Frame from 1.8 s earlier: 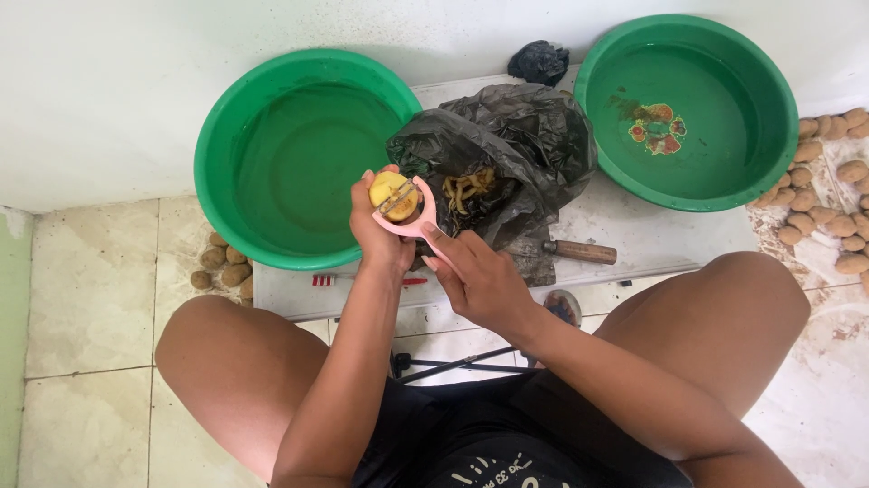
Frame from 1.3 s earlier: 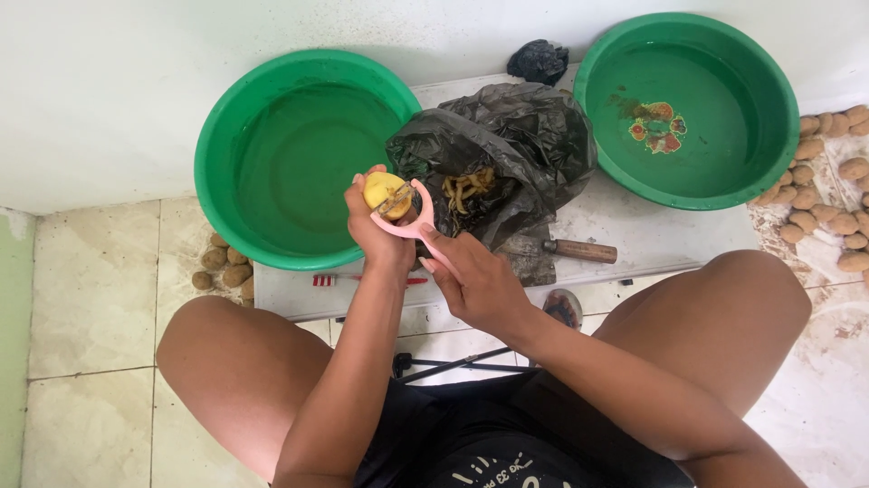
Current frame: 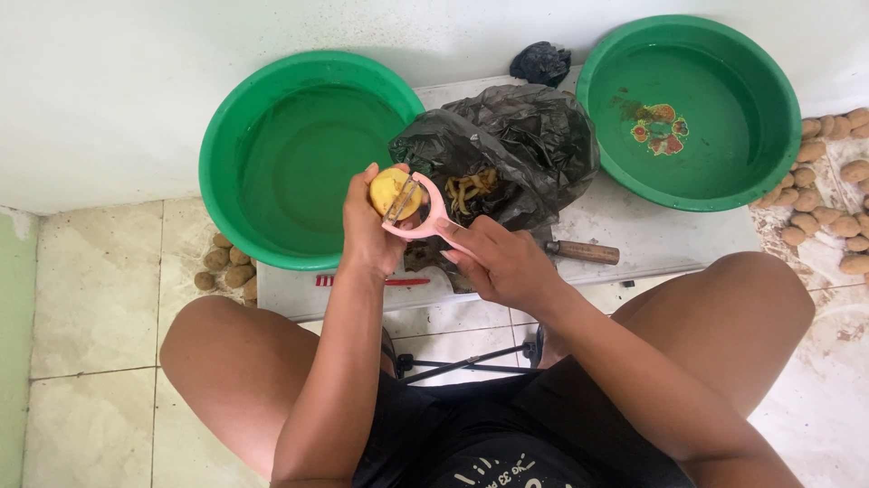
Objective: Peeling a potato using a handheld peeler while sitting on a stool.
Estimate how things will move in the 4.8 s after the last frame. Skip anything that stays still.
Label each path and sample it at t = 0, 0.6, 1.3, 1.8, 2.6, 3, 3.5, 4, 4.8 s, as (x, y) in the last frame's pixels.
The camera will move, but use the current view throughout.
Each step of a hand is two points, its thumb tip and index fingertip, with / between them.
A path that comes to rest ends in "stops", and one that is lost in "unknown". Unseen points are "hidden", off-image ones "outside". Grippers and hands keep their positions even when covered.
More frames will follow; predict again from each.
yellow potato: (395, 194) (425, 182) (421, 204) (415, 205) (420, 202) (411, 199) (416, 202) (410, 198) (406, 195)
pink Y-shaped peeler: (434, 222) (461, 201) (448, 217) stops
left hand: (374, 167)/(407, 166) (402, 177)/(421, 160) (393, 186)/(429, 189) (392, 188)/(427, 199) (391, 181)/(432, 198) (381, 181)/(413, 186) (385, 182)/(417, 183) (386, 180)/(422, 187) (374, 178)/(410, 178)
right hand: (454, 253)/(438, 227) (467, 231)/(469, 202) (449, 250)/(449, 220) (442, 253)/(443, 224) (446, 252)/(445, 224) (438, 254)/(439, 225) (444, 244)/(447, 216) (441, 250)/(446, 224) (448, 250)/(448, 221)

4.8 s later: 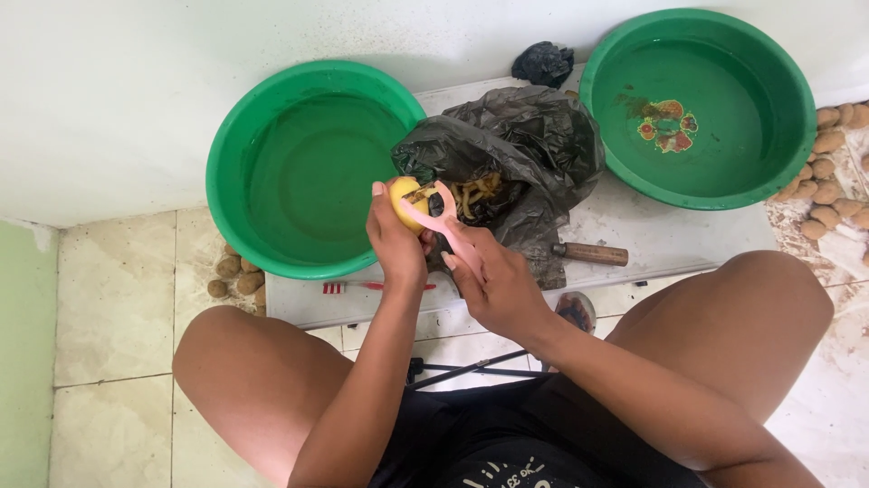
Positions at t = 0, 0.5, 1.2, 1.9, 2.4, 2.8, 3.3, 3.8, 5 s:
yellow potato: (409, 202) (409, 207) (406, 200) (422, 198) (407, 191) (406, 213) (421, 229) (421, 231) (465, 197)
pink Y-shaped peeler: (445, 222) (447, 220) (449, 210) (476, 210) (482, 205) (483, 206) (483, 213) (486, 211) (516, 193)
left hand: (376, 187)/(412, 185) (377, 185)/(413, 181) (389, 192)/(394, 174) (409, 188)/(417, 173) (386, 178)/(397, 161) (396, 191)/(415, 188) (433, 195)/(444, 198) (440, 205)/(450, 205) (489, 196)/(477, 200)
right hand: (450, 258)/(450, 228) (451, 254)/(452, 228) (475, 242)/(461, 220) (501, 215)/(483, 208) (510, 207)/(491, 200) (496, 231)/(486, 202) (502, 237)/(492, 206) (502, 235)/(495, 204) (528, 215)/(520, 189)

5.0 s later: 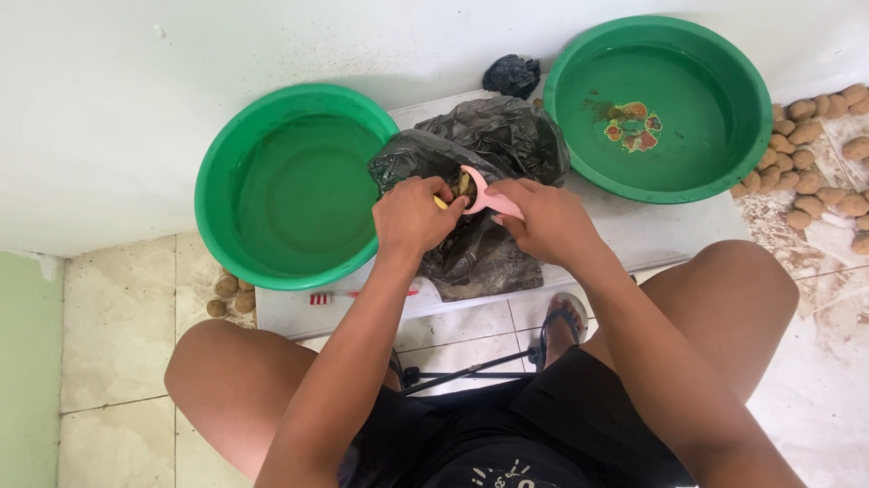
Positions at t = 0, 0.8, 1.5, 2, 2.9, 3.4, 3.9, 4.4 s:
yellow potato: (437, 203) (439, 202) (403, 185) (401, 207) (405, 226) (402, 226) stops
pink Y-shaped peeler: (485, 197) (492, 202) (479, 189) (459, 192) (444, 214) stops
left hand: (459, 201)/(449, 205) (452, 200)/(447, 209) (396, 186)/(401, 154) (382, 201)/(405, 173) (392, 213)/(413, 200) (388, 212)/(411, 202) (385, 209)/(405, 201) (382, 208)/(401, 195)
right hand: (498, 218)/(489, 193) (506, 220)/(497, 196) (506, 203)/(493, 195) (484, 210)/(470, 183) (471, 225)/(448, 200) (469, 221)/(448, 197) stops

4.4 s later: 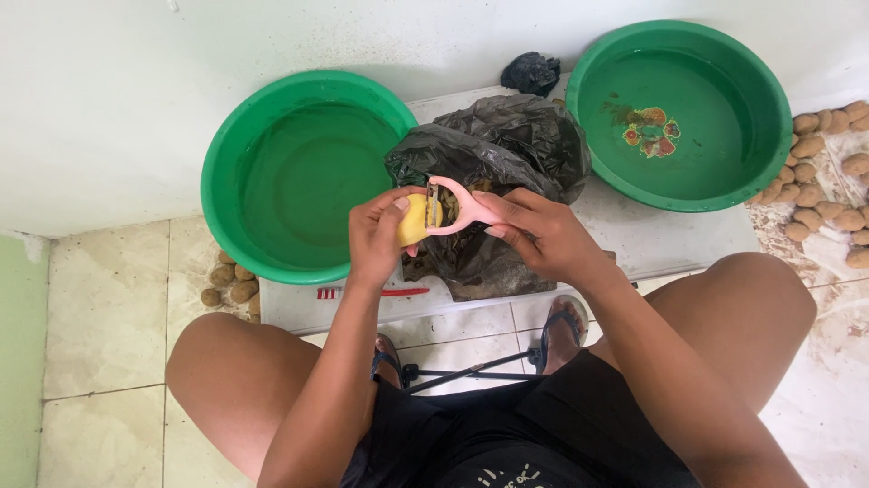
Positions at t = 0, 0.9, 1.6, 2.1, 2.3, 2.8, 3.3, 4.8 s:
yellow potato: (418, 220) (377, 202) (424, 230) (428, 225) (429, 226) (451, 208) (451, 206) (427, 195)
pink Y-shaped peeler: (471, 209) (501, 182) (482, 209) (478, 224) (488, 220) (504, 207) (513, 204) (504, 180)
left hand: (403, 204)/(422, 192) (357, 187)/(380, 174) (442, 214)/(438, 211) (448, 218)/(445, 219) (450, 222)/(446, 224) (468, 203)/(463, 207) (466, 205)/(459, 213) (415, 194)/(424, 162)
right hand: (496, 225)/(478, 193) (521, 203)/(510, 173) (501, 226)/(491, 203) (500, 235)/(486, 219) (508, 233)/(496, 215) (524, 225)/(511, 202) (534, 222)/(521, 199) (539, 186)/(506, 181)

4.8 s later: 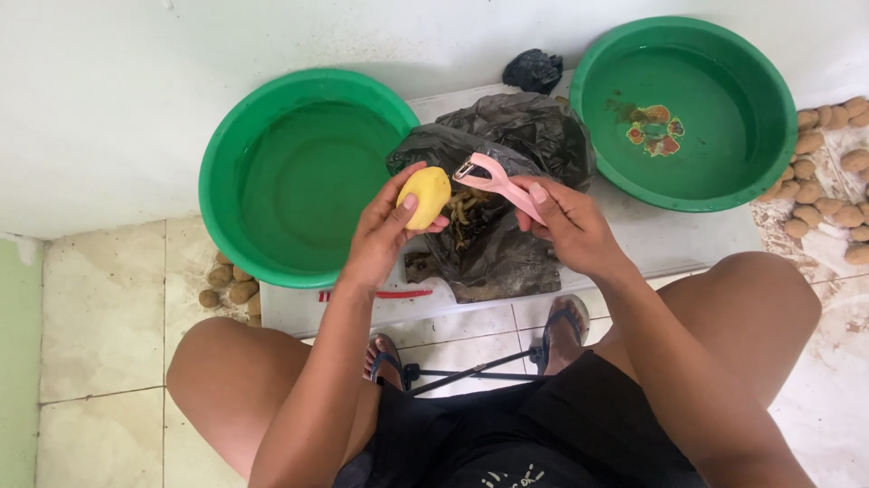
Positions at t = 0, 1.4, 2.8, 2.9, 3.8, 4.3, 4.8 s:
yellow potato: (424, 198) (409, 202) (429, 223) (430, 224) (421, 237) (416, 239) (411, 236)
pink Y-shaped peeler: (501, 183) (478, 207) (476, 219) (473, 220) (474, 229) stops
left hand: (411, 197)/(420, 164) (397, 201)/(405, 172) (453, 239)/(434, 196) (451, 242)/(432, 199) (438, 256)/(434, 218) (438, 261)/(430, 221) (436, 255)/(419, 215)
right hand: (537, 189)/(503, 184) (497, 219)/(482, 196) (492, 231)/(478, 200) (486, 237)/(476, 205) (489, 244)/(478, 217) stops

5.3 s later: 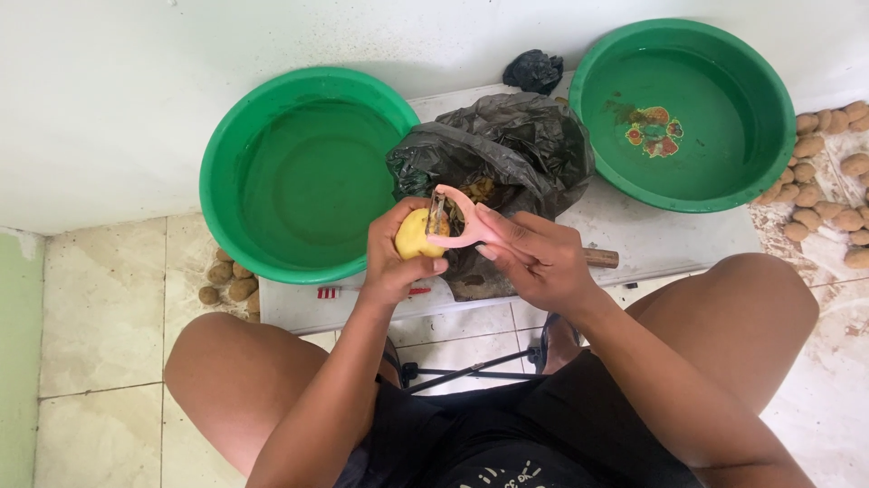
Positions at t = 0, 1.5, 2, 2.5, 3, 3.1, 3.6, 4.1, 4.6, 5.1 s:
yellow potato: (421, 235) (378, 197) (400, 203) (375, 196) (367, 194) (378, 199) (425, 218) (436, 219) (433, 225) (433, 228)
pink Y-shaped peeler: (475, 226) (487, 223) (519, 170) (493, 259) (485, 260) (500, 225) (529, 172) (496, 198) (481, 214) (475, 220)
left hand: (442, 263)/(438, 217) (410, 205)/(375, 174) (434, 213)/(402, 181) (402, 199)/(374, 174) (398, 197)/(368, 172) (407, 203)/(378, 175) (455, 233)/(434, 199) (438, 220)/(447, 189) (418, 206)/(438, 193) (416, 208)/(438, 202)
right hand: (491, 246)/(482, 213) (502, 249)/(491, 220) (539, 193)/(536, 166) (502, 280)/(509, 270) (493, 286)/(498, 279) (501, 260)/(503, 256) (502, 205)/(527, 207) (492, 210)/(500, 198) (482, 227)/(485, 194) (476, 233)/(481, 210)

